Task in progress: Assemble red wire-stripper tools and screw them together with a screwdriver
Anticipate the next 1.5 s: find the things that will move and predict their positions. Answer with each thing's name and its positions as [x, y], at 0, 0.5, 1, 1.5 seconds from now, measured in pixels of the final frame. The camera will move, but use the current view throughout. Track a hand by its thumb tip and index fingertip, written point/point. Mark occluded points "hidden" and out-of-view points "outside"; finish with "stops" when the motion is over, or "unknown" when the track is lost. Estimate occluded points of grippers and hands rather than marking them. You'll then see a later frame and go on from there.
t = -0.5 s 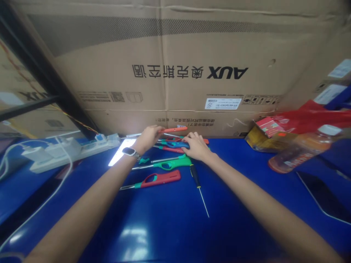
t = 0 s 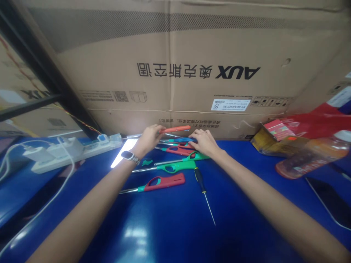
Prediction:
orange long-nozzle lighter tool: [174, 129] [178, 137] [181, 143] [181, 143]
left hand: [164, 133]/[166, 131] [169, 139]/[173, 137] [162, 165]/[165, 163] [173, 188]/[175, 181]
right hand: [190, 142]/[189, 140] [189, 148]/[186, 140] [196, 166]/[192, 165] [196, 176]/[192, 172]

